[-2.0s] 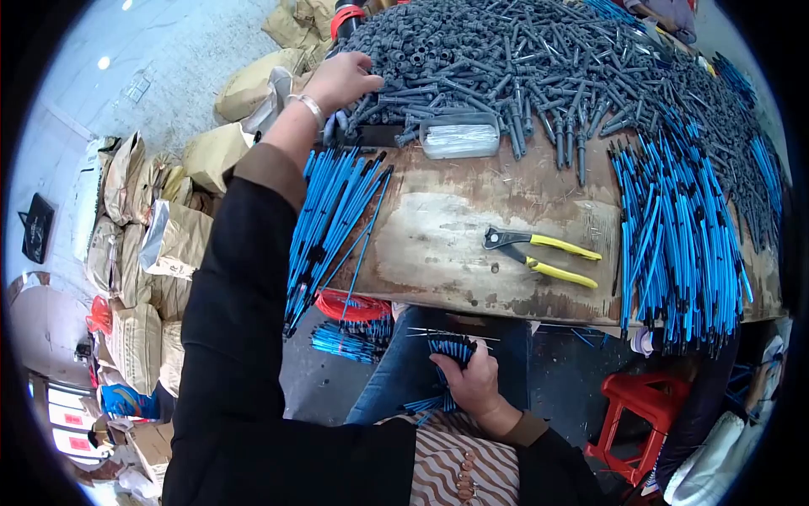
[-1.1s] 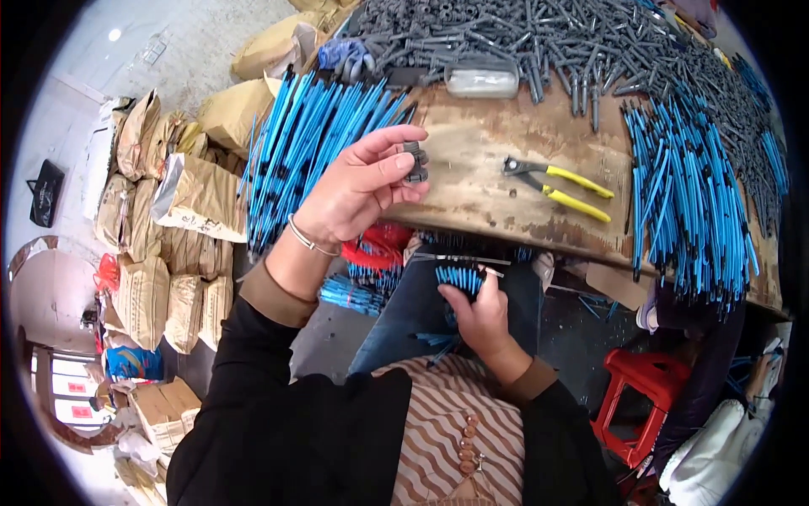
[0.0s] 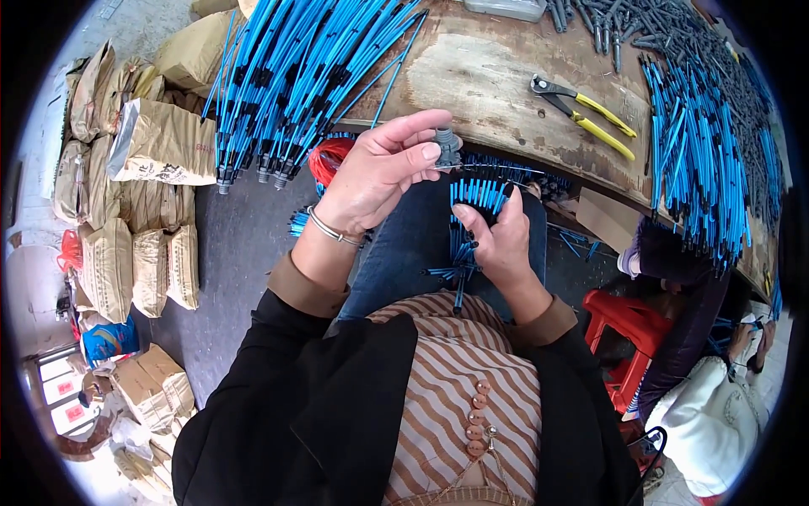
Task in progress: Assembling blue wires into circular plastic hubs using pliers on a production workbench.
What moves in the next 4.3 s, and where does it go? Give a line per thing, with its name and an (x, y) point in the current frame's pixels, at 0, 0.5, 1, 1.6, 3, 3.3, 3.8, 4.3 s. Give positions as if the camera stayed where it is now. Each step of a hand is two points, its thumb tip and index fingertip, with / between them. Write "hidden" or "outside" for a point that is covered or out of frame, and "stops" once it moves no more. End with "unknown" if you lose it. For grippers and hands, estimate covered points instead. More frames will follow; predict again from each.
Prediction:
bundle of blue ribs threaded on wire: (474, 205) (474, 199) (469, 204) (461, 206) (453, 225) (450, 230) (449, 196) (443, 205)
gray slotted tube hub: (446, 149) (444, 145) (440, 148) (436, 161) (430, 176) (428, 185) (429, 132) (419, 153)
left hand: (430, 149)/(442, 116) (441, 172)/(444, 125) (447, 177)/(438, 131) (439, 189)/(433, 145) (424, 199)/(436, 154) (420, 209)/(444, 159) (434, 154)/(415, 124) (422, 176)/(414, 141)
right hand: (457, 210)/(483, 186) (455, 207)/(483, 184) (451, 210)/(477, 187) (448, 211)/(473, 186) (451, 210)/(466, 201) (450, 213)/(460, 206) (444, 173)/(462, 177) (445, 186)/(456, 190)

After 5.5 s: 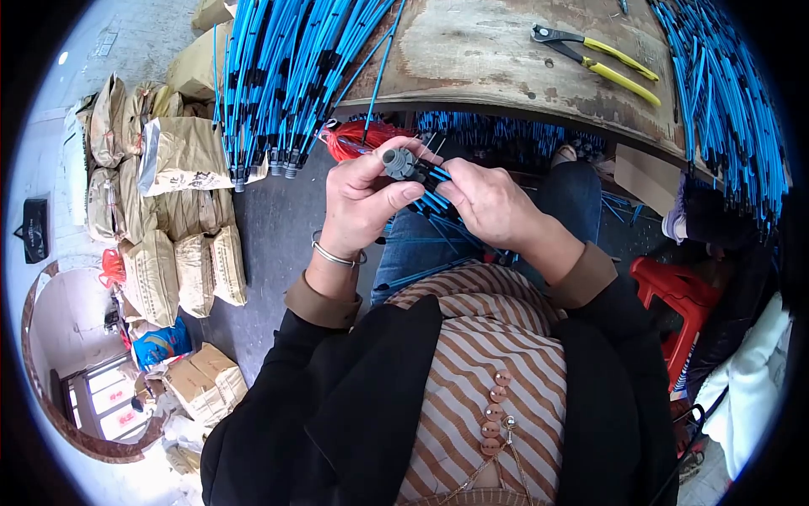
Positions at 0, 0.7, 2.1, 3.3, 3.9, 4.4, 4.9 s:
yellow-handled pliers: (587, 53) (587, 53) (587, 53) (643, 135) (561, 165) (565, 278) (557, 277)
bundle of blue ribs threaded on wire: (436, 202) (428, 214) (414, 216) (454, 236) (461, 233) (492, 235) (487, 227)
gray slotted tube hub: (399, 163) (384, 174) (374, 179) (455, 179) (461, 162) (490, 217) (481, 209)
left hand: (424, 188)/(424, 144) (424, 203)/(413, 157) (417, 187)/(406, 169) (497, 214)/(492, 179) (509, 224)/(487, 166) (513, 273)/(518, 212) (504, 267)/(517, 209)
right hand: (441, 191)/(452, 184) (440, 207)/(442, 198) (428, 209)/(432, 208) (614, 152)/(610, 83) (568, 171)/(538, 145) (586, 302)/(550, 250) (585, 333)/(542, 273)

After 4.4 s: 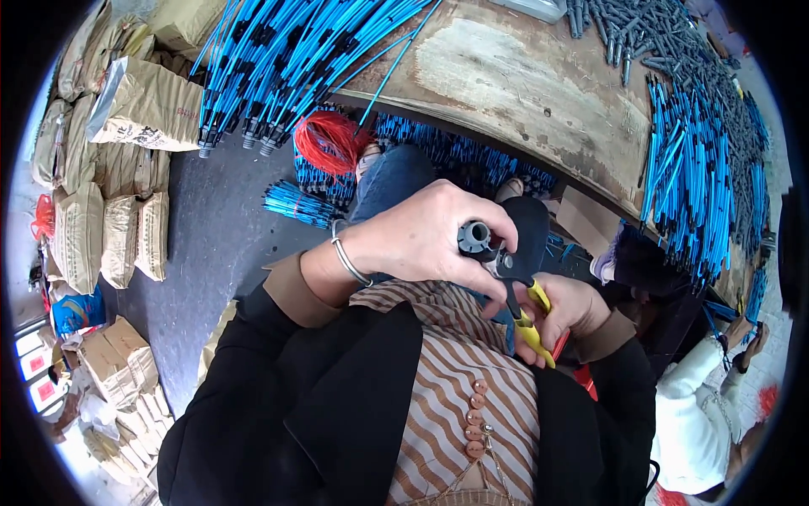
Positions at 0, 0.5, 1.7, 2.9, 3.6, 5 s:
yellow-handled pliers: (523, 300) (519, 298) (517, 251) (527, 240) (557, 235) (524, 303)
bundle of blue ribs threaded on wire: (473, 253) (469, 246) (450, 264) (456, 245) (458, 251) (470, 248)
gray slotted tube hub: (474, 237) (467, 228) (462, 210) (466, 179) (459, 183) (474, 228)
left hand: (487, 290)/(501, 236) (479, 284)/(500, 234) (492, 254)/(493, 225) (494, 229)/(500, 192) (491, 239)/(496, 186) (476, 285)/(504, 245)
right hand: (540, 323)/(512, 273) (539, 349)/(501, 293) (535, 287)/(523, 248) (541, 285)/(536, 263) (564, 231)/(578, 198) (540, 362)/(503, 307)

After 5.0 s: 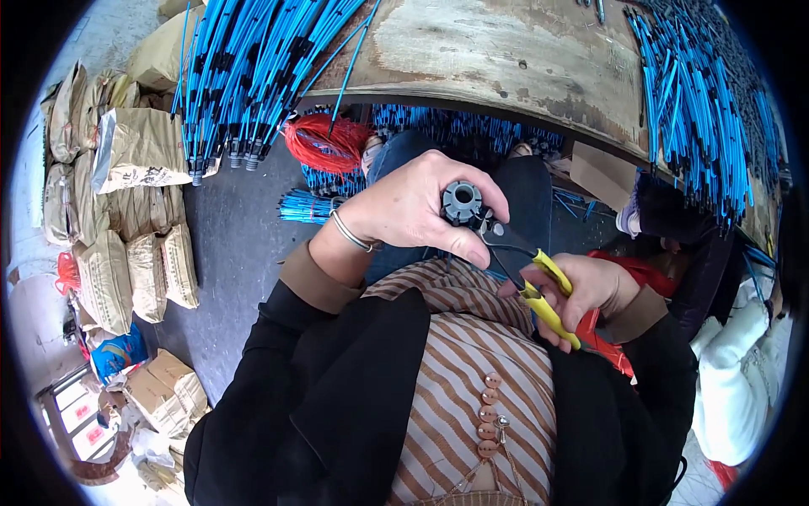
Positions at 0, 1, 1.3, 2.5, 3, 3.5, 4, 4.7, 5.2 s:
yellow-handled pliers: (530, 272) (551, 237) (526, 225) (576, 79) stops
bundle of blue ribs threaded on wire: (461, 223) (472, 217) (454, 204) (366, 172) (544, 206) (506, 215) (434, 154) (465, 193) (455, 181)
gray slotted tube hub: (461, 201) (476, 194) (455, 180) (229, 106) hidden hidden hidden hidden hidden
left hand: (474, 260)/(497, 213) (500, 244)/(506, 203) (485, 236)/(489, 199) (296, 92)/(302, 65) (367, 106)/(394, 106) (435, 170)/(447, 149) (400, 170)/(414, 164) (432, 183)/(449, 179) (420, 186)/(443, 174)
right hand: (560, 333)/(514, 279) (582, 271)/(558, 206) (546, 269)/(531, 234) (592, 137)/(597, 115) (594, 248)/(623, 158) (495, 236)/(519, 192) (411, 182)/(439, 127) (497, 224)/(477, 150) (449, 213)/(468, 120)

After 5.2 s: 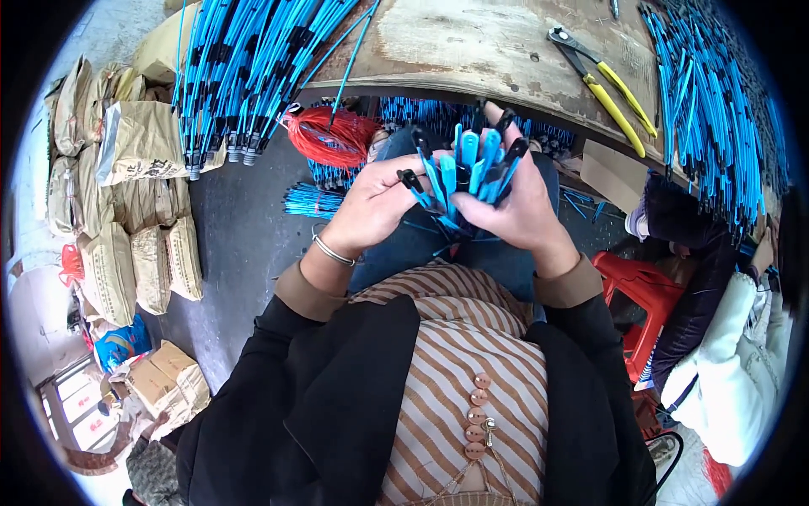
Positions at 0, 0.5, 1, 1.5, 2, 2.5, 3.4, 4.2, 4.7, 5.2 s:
bundle of blue ribs threaded on wire: (465, 177) (475, 234) (484, 241) (498, 244) (512, 224) (513, 224) (494, 190) (448, 210) (464, 229) (470, 221)
left hand: (428, 181)/(452, 169) (449, 220)/(464, 201) (454, 230)/(466, 226) (423, 190)/(436, 190) (482, 196)/(483, 202) (487, 193)/(488, 199) (477, 222)/(479, 201) (436, 223)/(447, 204) (459, 248)/(463, 230) (472, 233)/(477, 215)
right hand: (457, 211)/(480, 113) (466, 240)/(489, 156) (471, 250)/(510, 161) (514, 263)/(515, 211) (501, 213)/(528, 180) (505, 209)/(534, 183) (480, 213)/(508, 153) (459, 253)/(470, 194) (456, 249)/(468, 230) (463, 244)/(474, 234)

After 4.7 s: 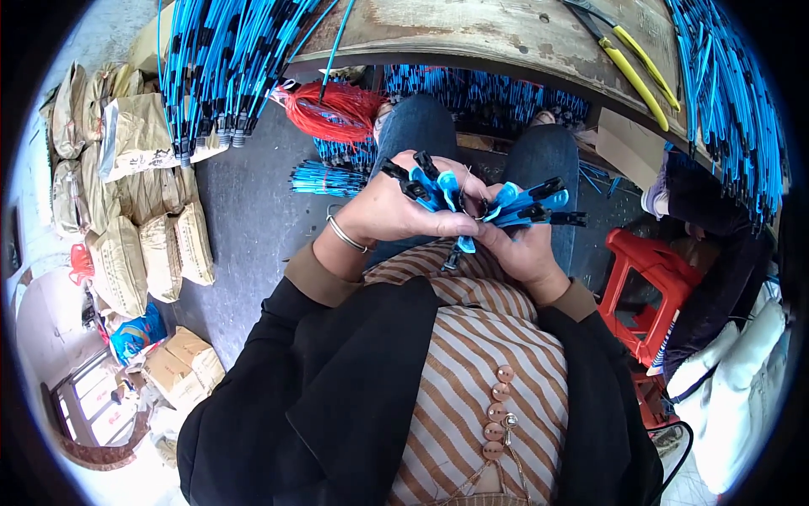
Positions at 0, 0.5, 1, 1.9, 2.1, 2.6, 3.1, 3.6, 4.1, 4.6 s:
bundle of blue ribs threaded on wire: (474, 205) (480, 196) (515, 187) (482, 169) (444, 175) (420, 190) (429, 179) (437, 166) (460, 181) (490, 225)
gray slotted hub with stem: hidden hidden hidden outside (470, 110) (425, 164) (436, 156) (441, 143) (455, 161) (492, 197)
left hand: (468, 226)/(473, 206) (482, 209)/(487, 190) outside (526, 20)/outside (449, 129)/(470, 83) (407, 174)/(438, 134) (414, 174)/(443, 149) (419, 187)/(443, 138) (453, 193)/(467, 151) (476, 212)/(492, 182)
right hand: (466, 226)/(478, 206) (473, 221)/(485, 209) (513, 205)/(526, 188) (504, 182)/(522, 173) (477, 197)/(488, 184) (440, 204)/(449, 178) (443, 195)/(457, 168) (442, 181)/(458, 150) (471, 201)/(478, 170) (502, 226)/(502, 216)

